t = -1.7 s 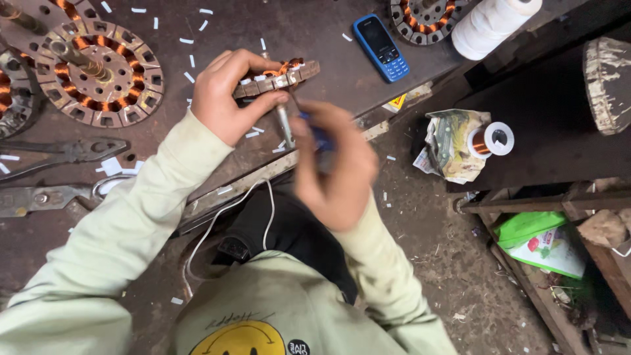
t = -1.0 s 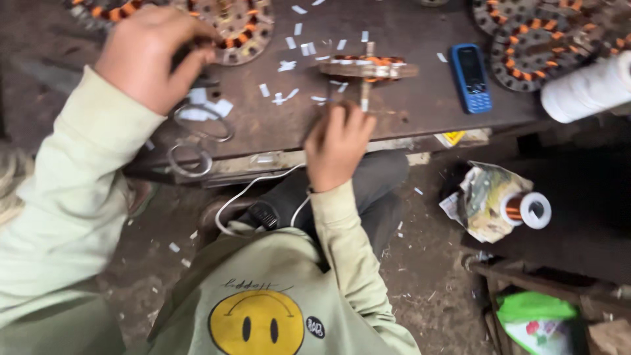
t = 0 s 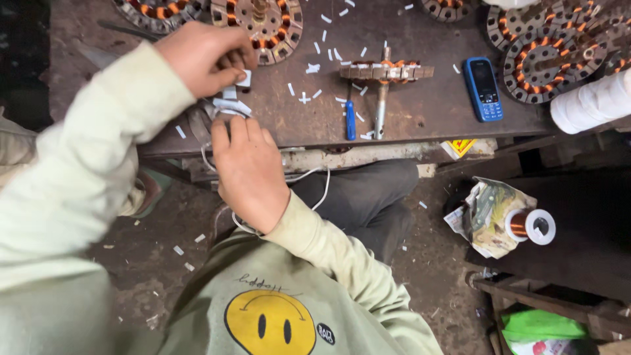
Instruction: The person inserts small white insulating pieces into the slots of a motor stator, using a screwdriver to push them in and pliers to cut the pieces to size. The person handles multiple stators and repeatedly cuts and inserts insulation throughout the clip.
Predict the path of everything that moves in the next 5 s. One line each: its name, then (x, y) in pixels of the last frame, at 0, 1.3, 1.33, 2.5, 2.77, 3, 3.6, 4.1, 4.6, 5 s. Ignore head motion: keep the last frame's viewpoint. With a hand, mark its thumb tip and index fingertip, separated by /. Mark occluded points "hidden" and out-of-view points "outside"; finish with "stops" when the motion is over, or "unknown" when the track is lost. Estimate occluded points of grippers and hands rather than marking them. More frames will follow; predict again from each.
copper-wound stator with shaft: (385, 72) (385, 72) (385, 72) (385, 72) (385, 72) (385, 72) (384, 80) (390, 82) (392, 82) (395, 80)
large metal scissors: (197, 118) (214, 155) (214, 155) (159, 98) (164, 88) stops
small white insulation piece: (244, 78) (181, 123) (182, 124) (150, 117) (238, 112) (305, 119) (410, 89) (411, 86) (416, 86) (417, 84)
left hand: (243, 74)/(252, 54) (174, 132)/(169, 117) (175, 132)/(170, 117) (142, 122)/(139, 107) (222, 120)/(228, 105) (293, 114)/(307, 111) (385, 92)/(392, 68) (395, 92)/(404, 69) (401, 91)/(409, 69) (398, 102)/(413, 69)
right hand: (233, 163)/(219, 122) (207, 209)/(232, 188) (207, 209)/(233, 189) (202, 147)/(196, 112) (253, 135)/(237, 107) (324, 137)/(318, 115) (415, 104)/(420, 90) (412, 106)/(416, 91) (411, 103)/(415, 87) (412, 104)/(418, 85)

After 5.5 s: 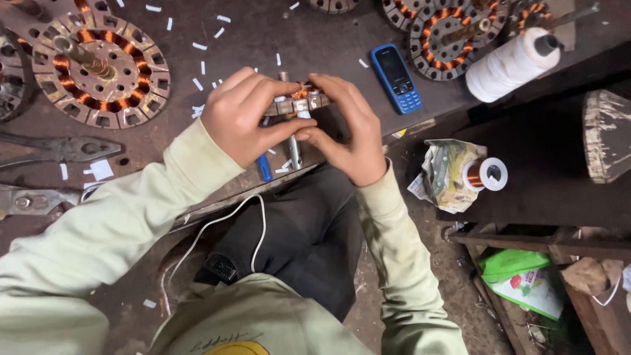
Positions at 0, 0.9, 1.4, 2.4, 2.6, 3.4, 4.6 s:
copper-wound stator with shaft: (294, 103) (291, 100) (292, 105) (311, 106) (320, 113) outside (178, 5)
copper-wound stator with shaft: (333, 4) (333, 4) (333, 4) (333, 4) (333, 4) (333, 4) outside
left hand: (301, 126)/(289, 89) (292, 110)/(287, 77) (292, 116)/(297, 88) (315, 132)/(317, 96) (324, 132)/(324, 102) outside outside
right hand: (298, 134)/(318, 80) (297, 120)/(315, 85) (294, 125)/(319, 90) (314, 134)/(330, 84) (331, 131)/(345, 80) (330, 114)/(340, 95) (332, 105)/(345, 89)

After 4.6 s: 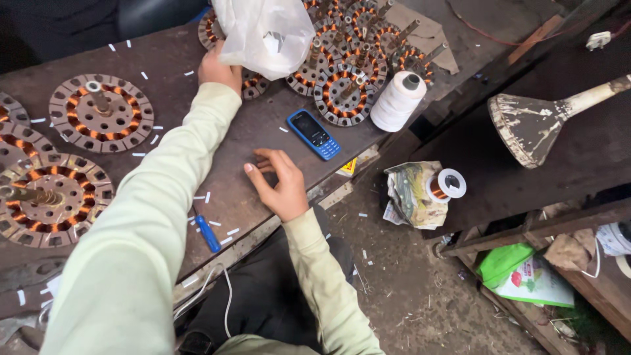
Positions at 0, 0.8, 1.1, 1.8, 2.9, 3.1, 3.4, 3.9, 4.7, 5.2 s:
copper-wound stator with shaft: (245, 77) (239, 176) (236, 176) (221, 193) (222, 194) (223, 192) (222, 192) (226, 191) (213, 193) (210, 198)
left hand: (237, 55)/(231, 47) (232, 142)/(230, 155) (216, 136)/(223, 155) (216, 199)/(208, 178) (226, 207)/(218, 188) (226, 207)/(218, 186) (228, 204)/(218, 183) (229, 204)/(219, 185) (217, 187)/(210, 179) (204, 182)/(191, 163)
right hand: (247, 166)/(255, 151) (271, 160)/(257, 142) (269, 159)/(256, 157) (258, 178)/(254, 164) (234, 199)/(237, 191) (233, 197)/(238, 190) (232, 200)/(236, 192) (235, 199)/(239, 193) (223, 181)/(222, 171) (221, 192)/(219, 174)

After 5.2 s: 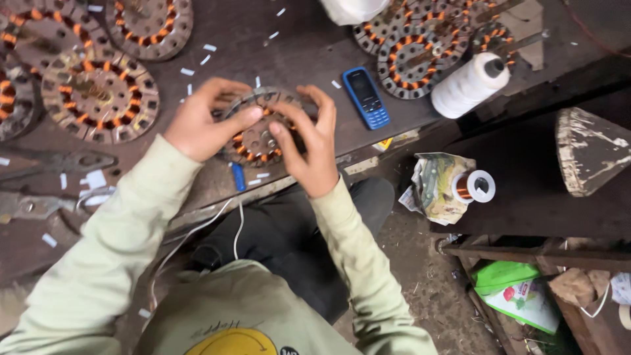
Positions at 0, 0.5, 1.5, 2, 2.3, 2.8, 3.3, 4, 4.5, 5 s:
copper-wound stator with shaft: (263, 128) (268, 115) stops
large metal scissors: (28, 206) (28, 206) (28, 206) (28, 206) (28, 206) (28, 206) (28, 206) (90, 215) (131, 225) (152, 230)
bunch of white insulation pieces: hidden hidden hidden hidden hidden (197, 122) (197, 125) (201, 124) (190, 136) (204, 131)
left hand: (260, 110)/(250, 88) outside unknown
right hand: (275, 125)/(278, 105) (305, 161)/(328, 129) (330, 186)/(342, 157) (336, 185)/(347, 160) (343, 181)/(350, 155) (301, 192)/(305, 162) (153, 235)/(140, 209) (127, 267)/(106, 228) (156, 268)/(169, 236) (190, 262)/(187, 234)

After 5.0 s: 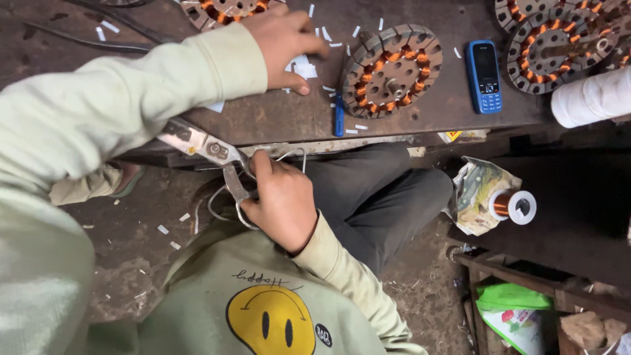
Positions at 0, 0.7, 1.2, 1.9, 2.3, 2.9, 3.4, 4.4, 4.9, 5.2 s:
large metal scissors: (216, 151) (317, 186) (304, 150) (284, 163) (289, 171) (289, 168) (298, 163) (294, 162) stops
bunch of white insulation pieces: (303, 68) (179, 108) (175, 106) (170, 103) stops
small white insulation piece: hidden (218, 67) (223, 76) (254, 104) (267, 115) (254, 101) (246, 91) stops
small white insulation piece: hidden hidden hidden hidden hidden hidden hidden (195, 116) (230, 115) (252, 111)
left hand: (299, 86)/(315, 55) (183, 121)/(196, 99) (208, 81)/(226, 61) (250, 111)/(249, 95) (260, 120)/(256, 105) (242, 101)/(247, 82) (174, 97)/(182, 80) (192, 114)/(200, 101) (220, 122)/(217, 116) (241, 114)/(237, 109)
right hand: (247, 197)/(256, 168) (324, 223)/(335, 201) (295, 204)/(300, 202) (262, 207)/(288, 194) (266, 195)/(290, 199) (271, 196)/(289, 206) (273, 195)/(288, 202) (273, 199)/(290, 204) (274, 199)/(292, 204) (276, 205)/(289, 197)

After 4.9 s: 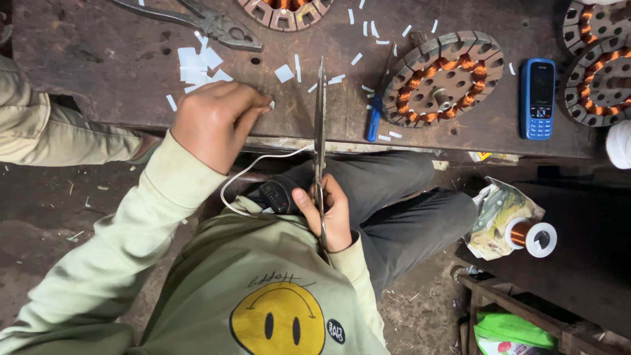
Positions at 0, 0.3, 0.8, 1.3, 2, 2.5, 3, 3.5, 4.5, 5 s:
large metal scissors: (320, 156) (321, 153) (330, 137) (328, 135) (319, 142) (321, 136) (325, 137) (325, 145) (338, 143) (335, 148)
small white insulation piece: (271, 105) (295, 104) (334, 110) (336, 109) (336, 112) (333, 115) (335, 120) (335, 124) (311, 90) (300, 92)
left hand: (259, 110)/(258, 104) (282, 105)/(279, 99) (324, 116)/(322, 106) (329, 117)/(326, 107) (330, 120)/(325, 109) (327, 121)/(323, 109) (327, 127)/(324, 116) (328, 131)/(326, 119) (303, 83)/(302, 77) (222, 66)/(225, 59)
right hand: (296, 192)/(314, 200) (299, 199)/(311, 193) (296, 185)/(310, 168) (295, 181)/(311, 152) (305, 185)/(313, 174) (303, 180)/(316, 160) (305, 178)/(318, 159) (295, 176)/(311, 155) (302, 172)/(315, 172) (297, 174)/(309, 175)

